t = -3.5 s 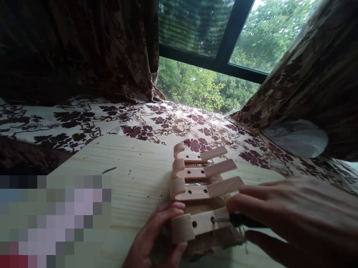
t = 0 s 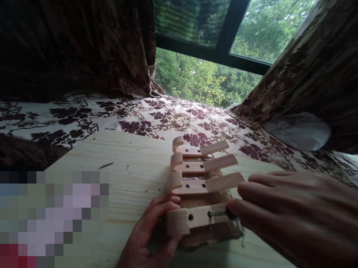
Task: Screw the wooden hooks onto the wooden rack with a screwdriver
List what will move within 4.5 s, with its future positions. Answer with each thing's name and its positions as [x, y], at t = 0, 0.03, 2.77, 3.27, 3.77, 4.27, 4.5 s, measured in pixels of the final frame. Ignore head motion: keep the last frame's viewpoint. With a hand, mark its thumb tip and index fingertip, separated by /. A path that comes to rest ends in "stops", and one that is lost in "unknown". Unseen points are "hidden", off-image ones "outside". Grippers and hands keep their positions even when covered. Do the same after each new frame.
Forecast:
black-handled screwdriver: [229, 213] [230, 212] hidden hidden hidden [258, 192] [264, 187]
dark metal screw: [106, 165] [106, 165] [106, 165] [109, 166] [155, 178] hidden hidden
left hand: [173, 228]/[177, 209] [173, 228]/[178, 210] [108, 109]/[104, 105] [108, 169]/[106, 161] [145, 182]/[149, 186] [214, 217]/[219, 238] [218, 219]/[215, 238]

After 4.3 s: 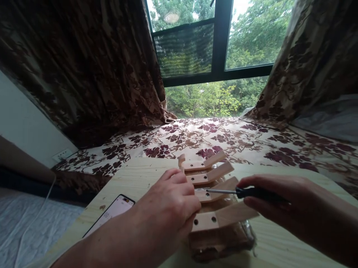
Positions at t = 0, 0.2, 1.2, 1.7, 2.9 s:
black-handled screwdriver: [242, 193] [249, 189] [236, 209] [229, 221] [224, 224]
left hand: [199, 213]/[204, 229] [207, 217]/[206, 234] [200, 215]/[203, 233] unknown
right hand: [243, 201]/[239, 200] [252, 198]/[245, 194] unknown

